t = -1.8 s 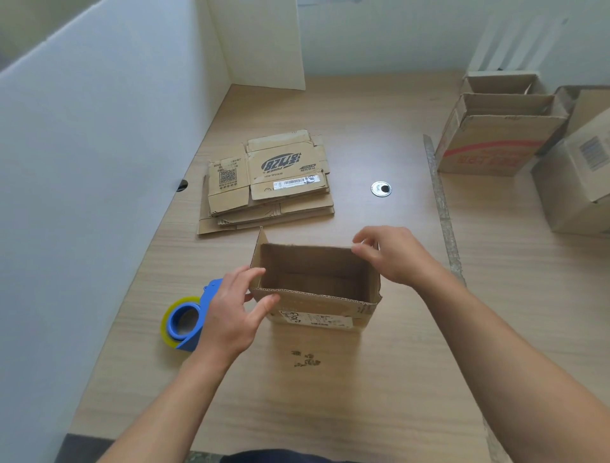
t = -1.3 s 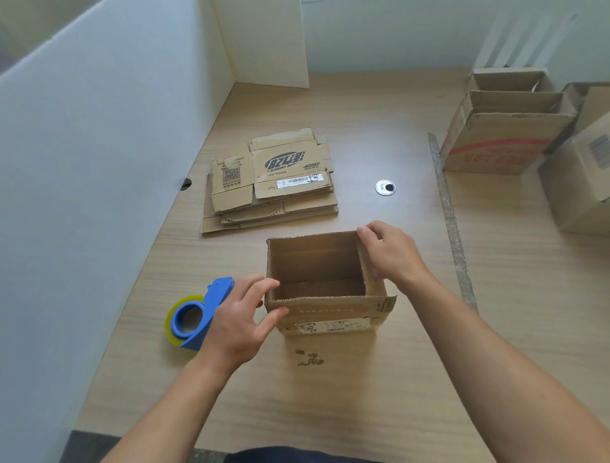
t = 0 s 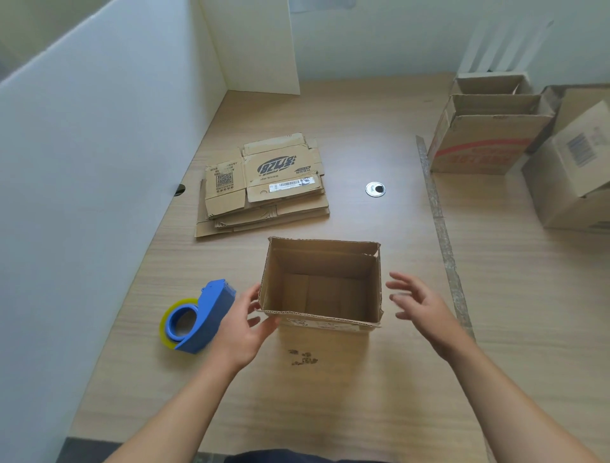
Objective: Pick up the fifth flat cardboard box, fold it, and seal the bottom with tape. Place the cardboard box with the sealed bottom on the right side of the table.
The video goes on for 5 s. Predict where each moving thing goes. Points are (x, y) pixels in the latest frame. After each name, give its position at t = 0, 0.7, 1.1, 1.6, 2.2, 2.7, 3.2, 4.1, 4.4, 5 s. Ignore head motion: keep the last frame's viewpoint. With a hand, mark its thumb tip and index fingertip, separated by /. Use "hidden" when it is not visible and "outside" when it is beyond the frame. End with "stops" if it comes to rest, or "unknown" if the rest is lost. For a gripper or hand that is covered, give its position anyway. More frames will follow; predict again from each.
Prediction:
small cardboard box with handwritten white label: (321, 285) (342, 258) (393, 254) (458, 238) (499, 190) (483, 184) (476, 175) (491, 178) stops
left hand: (285, 313)/(268, 284) (302, 273)/(301, 266) (340, 259)/(340, 232) (409, 236)/(411, 207) (436, 178)/(431, 163) (447, 183)/(443, 168) (445, 183)/(442, 168) (398, 228)/(397, 212) (324, 242)/(322, 224) (217, 236)/(212, 231)
right hand: (395, 297)/(388, 275) (374, 296)/(403, 251) (426, 288)/(464, 257) (494, 272)/(525, 248) (542, 205)/(584, 179) (522, 199)/(546, 183) (515, 191)/(540, 178) (469, 243)/(470, 243) (377, 254)/(387, 246) (294, 224)/(307, 219)

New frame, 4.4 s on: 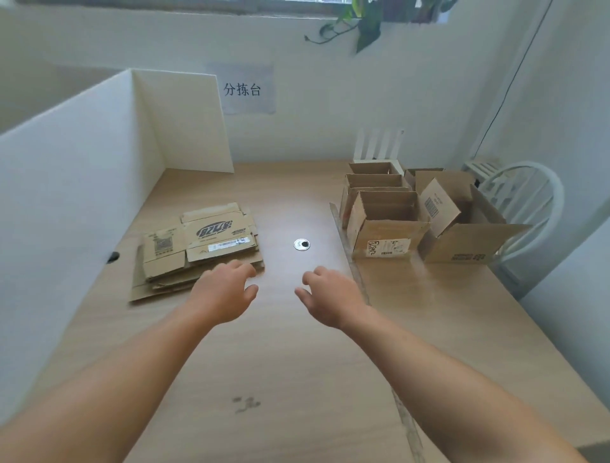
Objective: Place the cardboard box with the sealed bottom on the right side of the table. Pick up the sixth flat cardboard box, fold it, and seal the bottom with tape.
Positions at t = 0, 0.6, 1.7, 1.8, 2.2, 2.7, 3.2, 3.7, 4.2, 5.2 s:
cardboard box with dark oval logo and QR code: (199, 237) (199, 237) (194, 237) (194, 238) (205, 236) (241, 292) (241, 323) (238, 326) (245, 320) (235, 343)
left hand: (256, 281)/(255, 267) (160, 286)/(155, 283) (155, 249)/(149, 247) (156, 249)/(148, 247) (169, 239)/(157, 232) (196, 327)/(188, 281) (201, 362)/(199, 330) (210, 313)/(170, 267) (214, 314)/(205, 299) (204, 338)/(197, 328)
right hand: (298, 285)/(307, 280) (231, 270)/(242, 266) (226, 227)/(236, 223) (227, 226)/(241, 217) (248, 225)/(253, 230) (275, 291)/(288, 266) (284, 327)/(280, 315) (276, 319)/(287, 280) (277, 305)/(282, 275) (252, 323)/(251, 308)

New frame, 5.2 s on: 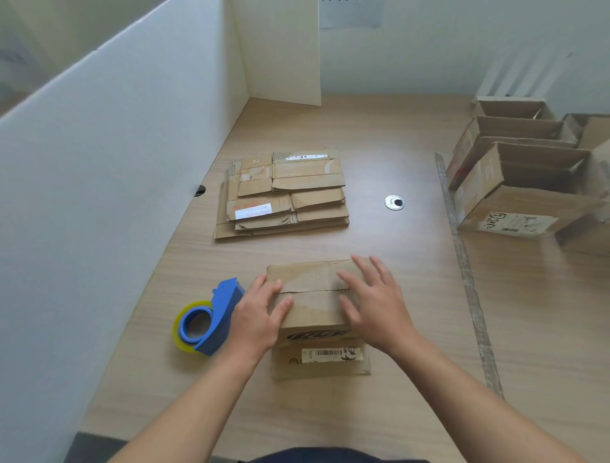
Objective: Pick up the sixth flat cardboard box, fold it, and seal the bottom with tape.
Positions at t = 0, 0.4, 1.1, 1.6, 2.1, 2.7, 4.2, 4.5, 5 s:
cardboard box with dark oval logo and QR code: (319, 310) (321, 310) (315, 308) (316, 307) (332, 309) (333, 309) (329, 309) stops
blue tape dispenser with yellowish tape roll: (208, 320) (208, 320) (207, 314) (217, 285) (287, 280) (298, 290) (313, 287) (311, 286) (292, 289)
left hand: (288, 298)/(280, 284) (266, 295)/(260, 282) (229, 313)/(212, 283) (229, 298)/(218, 259) (288, 306)/(301, 276) (290, 320)/(315, 284) (301, 317)/(327, 275) (301, 312)/(327, 269) (280, 295)/(311, 267)
right hand: (341, 294)/(340, 275) (320, 302)/(316, 277) (316, 303)/(316, 284) (324, 293)/(317, 274) (332, 295)/(322, 279) (331, 288)/(331, 293) (368, 286)/(375, 268) (356, 297)/(367, 270) (356, 297)/(356, 271)

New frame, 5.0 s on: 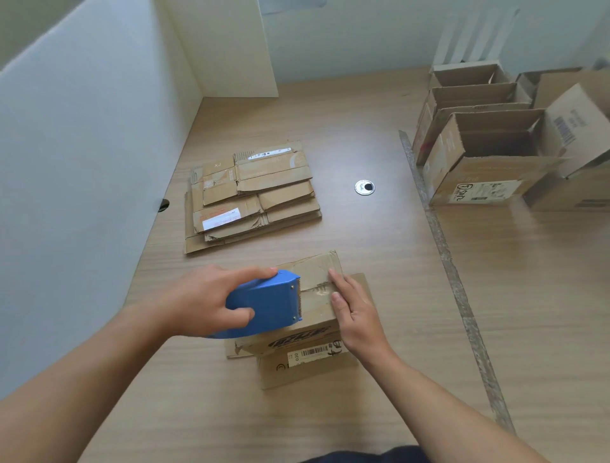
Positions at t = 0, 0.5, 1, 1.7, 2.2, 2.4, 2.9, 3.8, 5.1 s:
cardboard box with dark oval logo and QR code: (303, 311) (283, 315) (277, 315) (276, 318) (260, 317) (260, 318) (255, 314) (265, 310) (262, 310)
blue tape dispenser with yellowish tape roll: (255, 305) (170, 321) (144, 334) (157, 337) (174, 340) (175, 344) (174, 349) (183, 354) (217, 345)
left hand: (249, 309)/(279, 274) (172, 317)/(207, 287) (144, 331)/(180, 306) (155, 332)/(187, 311) (173, 338)/(200, 318) (175, 339)/(201, 320) (175, 344)/(201, 322) (190, 347)/(202, 329) (218, 324)/(219, 322)
right hand: (334, 293)/(330, 267) (331, 292)/(328, 265) (332, 292)/(329, 265) (316, 277)/(320, 271) (255, 330)/(269, 289) (233, 340)/(254, 306) (253, 320)/(266, 282) (252, 312)/(248, 283) (234, 321)/(249, 279)

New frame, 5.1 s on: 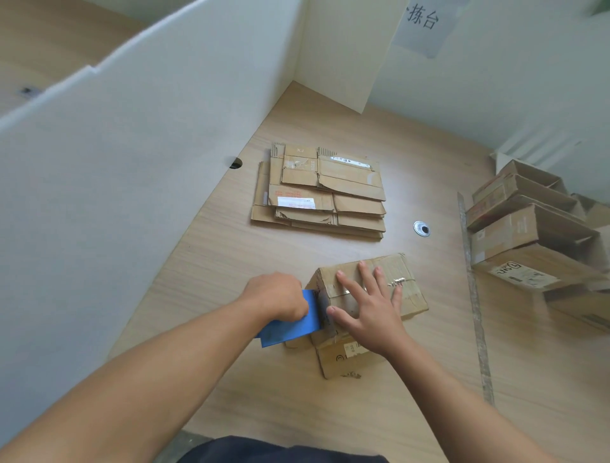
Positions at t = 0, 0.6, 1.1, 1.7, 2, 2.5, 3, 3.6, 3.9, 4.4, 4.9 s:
cardboard box with dark oval logo and QR code: (362, 306) (362, 304) (358, 291) (365, 290) (372, 291) stops
blue tape dispenser with yellowish tape roll: (288, 321) (254, 309) (270, 282) (303, 289) (305, 289) (318, 306) (287, 286) (286, 287) (294, 292) stops
left hand: (298, 301)/(292, 299) (265, 305)/(270, 271) (269, 313)/(291, 279) (294, 320)/(327, 291) (296, 319)/(328, 289) (303, 326)/(344, 290) (298, 289)/(330, 273) (303, 289)/(314, 287) (309, 294)/(320, 292) stops
right hand: (332, 307)/(337, 271) (329, 309)/(342, 272) (358, 322)/(340, 292) (345, 304)/(339, 295) (365, 311)/(355, 292) (357, 308)/(363, 317) (416, 323)/(415, 340) (393, 328)/(392, 344) (388, 327)/(380, 339) (389, 338)/(386, 346) (379, 337)/(391, 342)

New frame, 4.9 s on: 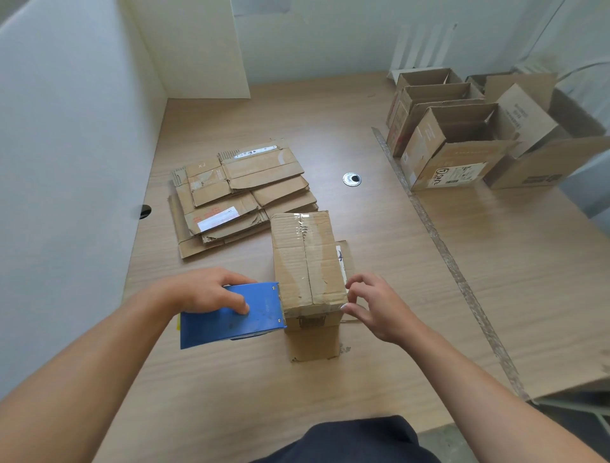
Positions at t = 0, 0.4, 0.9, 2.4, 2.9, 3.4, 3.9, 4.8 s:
cardboard box with dark oval logo and QR code: (309, 273) (309, 273) (309, 273) (304, 269) (296, 269) (297, 268) (300, 274) (304, 284)
blue tape dispenser with yellowish tape roll: (233, 314) (231, 314) (232, 314) (225, 314) (193, 326) (235, 325) (249, 324) (255, 330)
left hand: (246, 308)/(264, 294) (246, 307)/(265, 293) (248, 305)/(267, 292) (236, 311)/(258, 290) (207, 318)/(223, 305) (251, 313)/(254, 314) (260, 310)/(258, 303) (259, 317)/(255, 309)
right hand: (341, 308)/(352, 308) (346, 313)/(349, 315) (340, 309)/(354, 309) (316, 304)/(300, 277) (315, 303)/(298, 281) (315, 305)/(297, 281) (316, 307)/(301, 283) (322, 305)/(301, 286)

